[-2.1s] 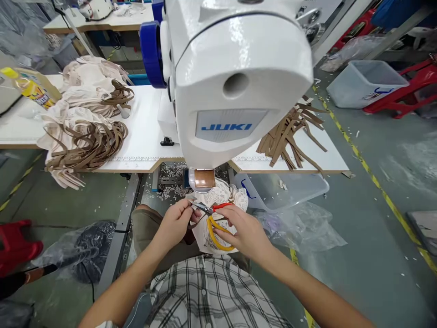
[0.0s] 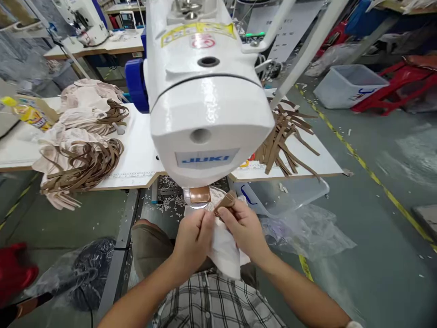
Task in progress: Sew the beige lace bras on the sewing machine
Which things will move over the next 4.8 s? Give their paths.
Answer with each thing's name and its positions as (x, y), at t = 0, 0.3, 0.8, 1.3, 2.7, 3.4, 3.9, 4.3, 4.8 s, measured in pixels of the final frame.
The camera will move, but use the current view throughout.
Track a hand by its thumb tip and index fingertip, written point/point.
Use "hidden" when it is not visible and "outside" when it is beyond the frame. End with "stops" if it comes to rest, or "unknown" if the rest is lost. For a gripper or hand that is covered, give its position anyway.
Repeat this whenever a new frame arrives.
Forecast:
beige lace bra with brown straps: (222, 239) (224, 223) (222, 217) (225, 217) (217, 221) (212, 238) (203, 249) (202, 248) (204, 265)
left hand: (209, 215)/(207, 231) (199, 208)/(200, 199) (194, 201)/(196, 193) (194, 201)/(196, 194) (187, 203)/(189, 198) (192, 220)/(192, 211) (196, 239)/(197, 242) (196, 240)/(195, 241) (175, 264)/(175, 285)
right hand: (218, 205)/(215, 210) (208, 180)/(211, 182) (204, 172)/(207, 176) unknown

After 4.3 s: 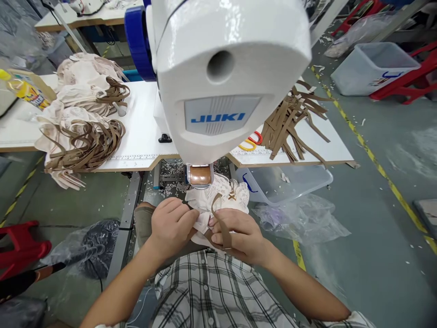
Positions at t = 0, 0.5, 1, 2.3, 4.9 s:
beige lace bra with brown straps: (203, 223) (205, 241) (194, 222) (222, 230) (196, 204)
left hand: (198, 216)/(197, 218) (177, 236)/(177, 255) (136, 201)/(130, 199) (94, 233)/(83, 239) (202, 216)/(201, 219)
right hand: (217, 242)/(212, 245) (225, 216)/(226, 201) (236, 220)/(228, 225) (247, 220)/(250, 220) (218, 206)/(217, 210)

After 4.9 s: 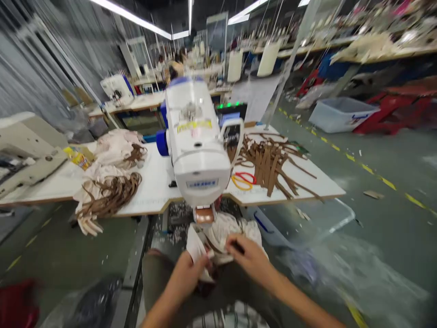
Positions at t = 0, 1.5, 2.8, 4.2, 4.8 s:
beige lace bra with brown straps: (206, 246) (209, 249) (217, 245) (202, 225) (199, 224)
left hand: (212, 257)/(212, 263) (221, 258)/(219, 263) (230, 257)/(222, 264) (203, 240)/(210, 222) (208, 235)/(210, 216)
right hand: (227, 248)/(227, 252) (225, 261)/(226, 266) (230, 260)/(232, 265) (214, 217)/(223, 215) (216, 213)/(212, 215)

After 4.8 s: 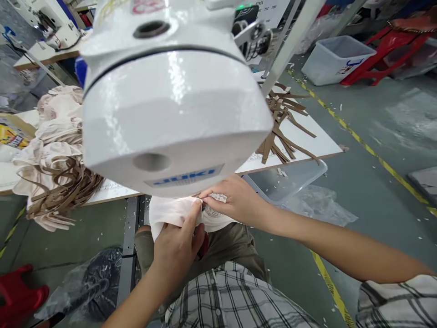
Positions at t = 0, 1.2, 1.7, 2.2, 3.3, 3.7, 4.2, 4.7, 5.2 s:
beige lace bra with brown straps: (183, 213) (185, 215) (204, 221) (202, 212) (199, 221) (245, 250) (213, 248) (211, 241) (209, 243)
left hand: (196, 222)/(197, 201) (199, 219)/(194, 195) (197, 215)/(192, 192) (201, 213)/(196, 189) (220, 240)/(207, 219) (217, 260)/(222, 244) (213, 234)/(213, 250) (204, 235)/(208, 249) (203, 237)/(205, 252)

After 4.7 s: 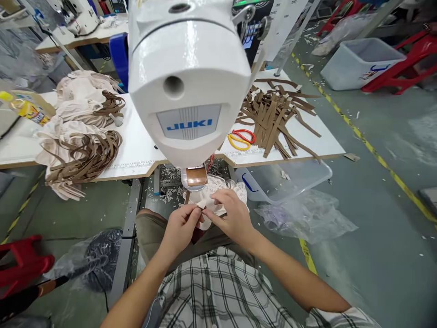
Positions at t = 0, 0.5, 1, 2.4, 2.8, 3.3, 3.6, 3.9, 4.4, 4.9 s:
beige lace bra with brown straps: (206, 214) (204, 216) (205, 215) (190, 212) (199, 208) (197, 210) (193, 209) (192, 207) (195, 208) (190, 212)
scissors with red and yellow handles: (239, 138) (239, 138) (239, 138) (247, 156) (230, 223) (229, 225) (220, 225) (213, 222) (234, 214) hidden
left hand: (200, 208)/(202, 221) (199, 211)/(200, 224) (200, 211)/(201, 224) (183, 203)/(188, 212) (189, 200)/(192, 210) (187, 208)/(192, 213) (186, 205)/(188, 214) (186, 205)/(188, 215) (183, 204)/(185, 215) (198, 217)/(197, 226)
right hand: (206, 208)/(205, 198) (204, 211)/(202, 208) (204, 211)/(207, 208) (244, 161)/(246, 153) (232, 230)/(228, 217) (229, 229)/(223, 219) (221, 234)/(215, 217) (214, 229)/(209, 214) (230, 212)/(227, 204) (207, 214)/(199, 212)

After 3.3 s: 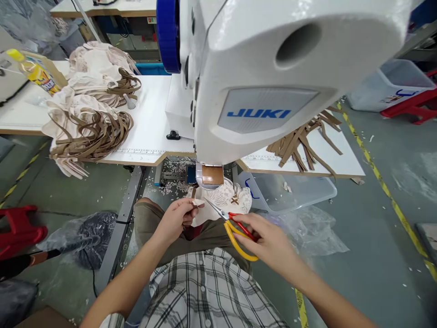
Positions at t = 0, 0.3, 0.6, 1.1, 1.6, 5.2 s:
beige lace bra with brown straps: (206, 208) (202, 206) (201, 204) (205, 205) (198, 208) (200, 187)
scissors with red and yellow handles: (235, 228) (224, 226) (217, 222) (240, 217) hidden hidden
left hand: (196, 204)/(201, 210) (196, 201)/(196, 211) (196, 201)/(196, 212) (193, 199)/(192, 211) (207, 215)/(205, 224) (208, 197)/(205, 174)
right hand: (237, 232)/(232, 221) (227, 237)/(222, 217) (220, 230)/(216, 214) (239, 215)/(236, 206) (217, 214)/(208, 210) unknown

